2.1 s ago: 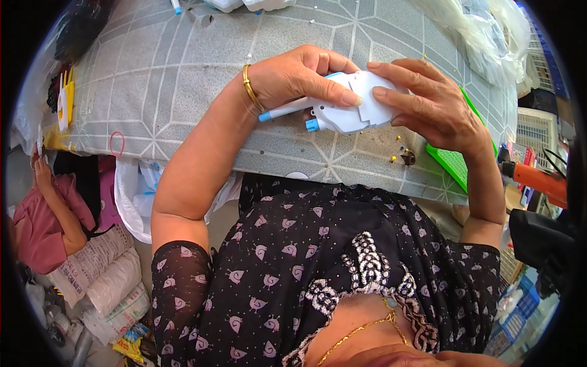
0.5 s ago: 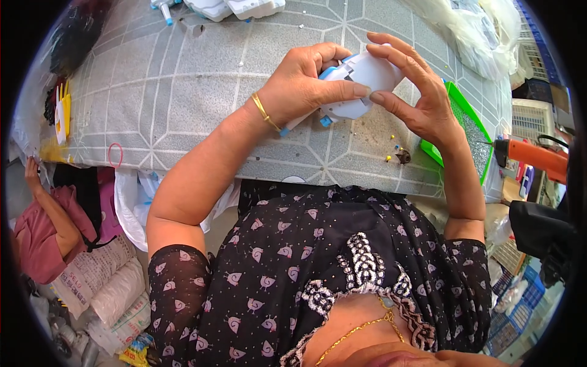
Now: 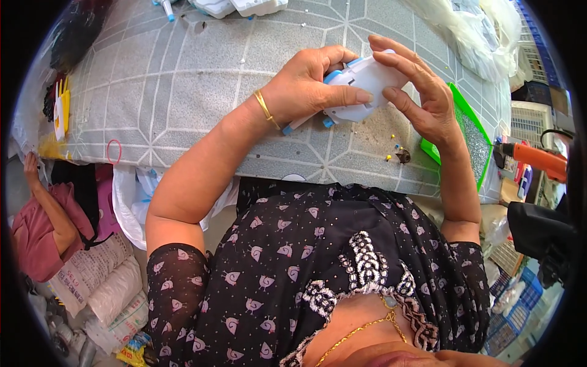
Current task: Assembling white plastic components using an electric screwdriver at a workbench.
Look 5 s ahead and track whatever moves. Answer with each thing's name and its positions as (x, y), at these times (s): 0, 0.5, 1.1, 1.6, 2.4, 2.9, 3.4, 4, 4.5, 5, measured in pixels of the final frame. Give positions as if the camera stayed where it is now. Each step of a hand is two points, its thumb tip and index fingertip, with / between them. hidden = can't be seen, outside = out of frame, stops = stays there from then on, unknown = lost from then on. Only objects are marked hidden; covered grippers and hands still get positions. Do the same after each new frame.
white and blue plastic toy phone: (363, 86) (357, 83) (356, 79) (340, 83) (334, 85) (340, 86) (348, 89) (338, 85) stops
orange electric screwdriver: (537, 160) (537, 160) (537, 160) (537, 160) (509, 133) (512, 151) (516, 159) (519, 164) (522, 169) (523, 173)
left hand: (368, 102)/(367, 70) (367, 101)/(357, 62) (364, 99)/(357, 62) (345, 92)/(343, 64) (340, 89)/(347, 65) (353, 110)/(361, 72) (362, 112)/(374, 74) (434, 147)/(443, 131) (458, 139)/(457, 131) (467, 142)/(460, 136)
right hand: (385, 91)/(375, 54) (375, 82)/(373, 41) (369, 79)/(378, 39) (476, 170)/(504, 170) (520, 122)/(523, 110) (503, 129)/(506, 127) (527, 162)/(527, 152) (544, 165)/(539, 153) (543, 174)/(545, 169) (545, 176)/(547, 170)

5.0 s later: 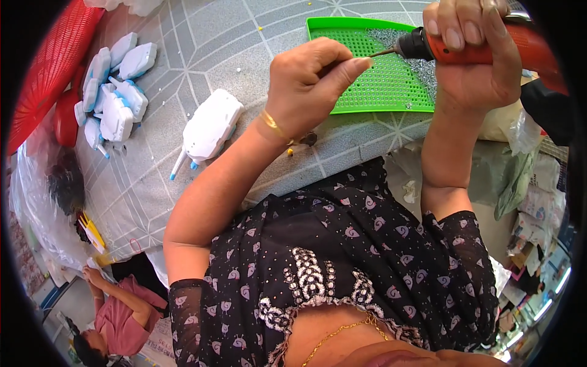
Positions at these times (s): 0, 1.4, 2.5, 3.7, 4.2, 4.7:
white and blue plastic toy phone: (212, 125) (212, 125) (225, 117) (226, 112) (151, 190) (176, 247)
orange electric screwdriver: (484, 44) (419, 42) (280, 5) (281, 14) (290, 22) (296, 27)
left hand: (364, 68)/(352, 69) (278, 123)/(277, 115) (237, 129)/(206, 101) (243, 126)/(210, 96) (165, 199)/(137, 186) (178, 244)/(164, 248)
right hand: (511, 22)/(506, 8) outside (165, 39)/(180, 14) (180, 53)/(195, 45) unknown

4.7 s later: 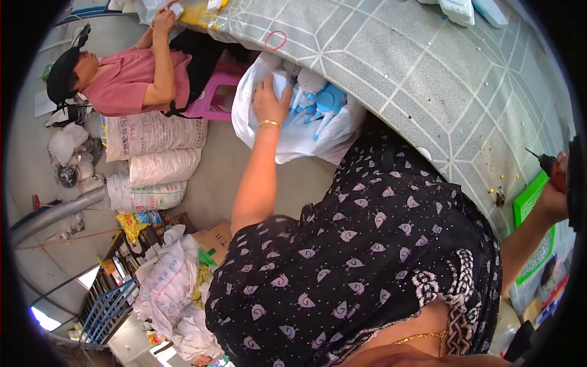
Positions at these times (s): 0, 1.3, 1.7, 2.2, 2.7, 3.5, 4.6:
white and blue plastic toy phone: outside outside (473, 2) (503, 102) (517, 134) (513, 143) (514, 148)
left hand: (289, 87)/(272, 74) outside outside (481, 102)/(498, 80) (497, 143)/(522, 114) (502, 151)/(521, 128) (506, 159)/(524, 133)

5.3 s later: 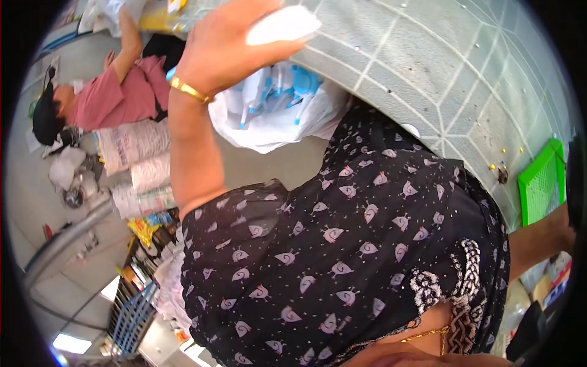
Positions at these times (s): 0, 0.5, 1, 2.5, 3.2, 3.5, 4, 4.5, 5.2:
white and blue plastic toy phone: (280, 27) (263, 102) hidden hidden hidden hidden hidden hidden hidden
white and blue plastic toy phone: outside outside outside (505, 96) (508, 103) (508, 108) (509, 109) (510, 109) (512, 114)
left hand: (300, 54)/(293, 22) (273, 44)/(263, 28) outside (486, 110)/(512, 76) (493, 116)/(519, 84) (498, 120)/(519, 90) (499, 124)/(518, 90) (501, 124)/(518, 90) (504, 131)/(523, 96)

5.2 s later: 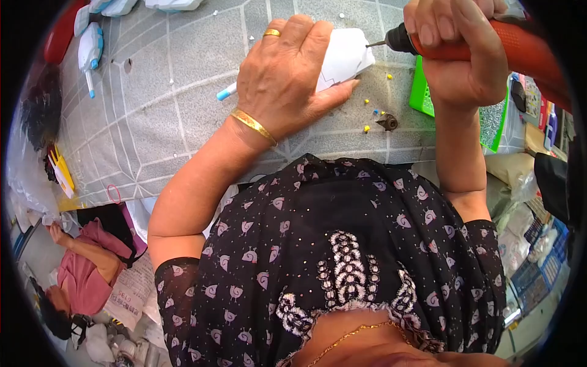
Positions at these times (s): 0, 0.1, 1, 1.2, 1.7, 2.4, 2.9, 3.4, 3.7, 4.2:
white and blue plastic toy phone: (339, 59) (334, 59) (161, 202) (160, 210) hidden hidden hidden hidden hidden hidden
white and blue plastic toy phone: (90, 46) (90, 46) (90, 46) (90, 46) (87, 51) (232, 72) (296, 56) (326, 62) (333, 62) (341, 64)
orange electric screwdriver: (486, 42) (469, 33) (447, 19) (478, 44) (541, 100) (537, 121) (534, 117) (540, 124) (527, 91) (505, 59)
left hand: (346, 83)/(332, 29) (343, 85)/(330, 31) (173, 197)/(149, 190) (136, 197)/(127, 196) (95, 49)/(78, 55) (239, 94)/(222, 52) (295, 80)/(293, 30) (328, 89)/(319, 33) (335, 89)/(327, 34) (335, 90)/(327, 36)
right hand: outside/(473, 11) outside/(457, 8) (489, 10)/(468, 5) (490, 23)/(488, 21) (531, 77)/(540, 76) (530, 87)/(536, 90) (525, 82)/(530, 85) (555, 110)/(553, 100) unknown

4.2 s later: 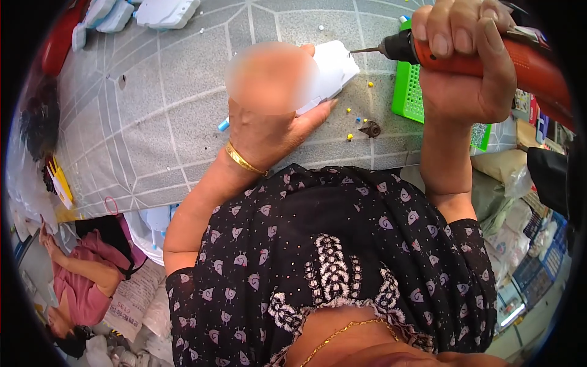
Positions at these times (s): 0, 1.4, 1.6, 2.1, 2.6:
white and blue plastic toy phone: (326, 75) (339, 56) stops
orange electric screwdriver: (482, 57) (500, 92) (499, 91) (495, 88) (491, 87)
left hand: (320, 101)/(310, 49) (345, 83)/(350, 70) (346, 83)/(346, 70) (344, 80)/(341, 74) (345, 84)/(340, 68)
right hand: (481, 11)/outside (540, 106)/(537, 71) (540, 107)/(535, 69) (539, 103)/(533, 64) (533, 96)/(523, 62)

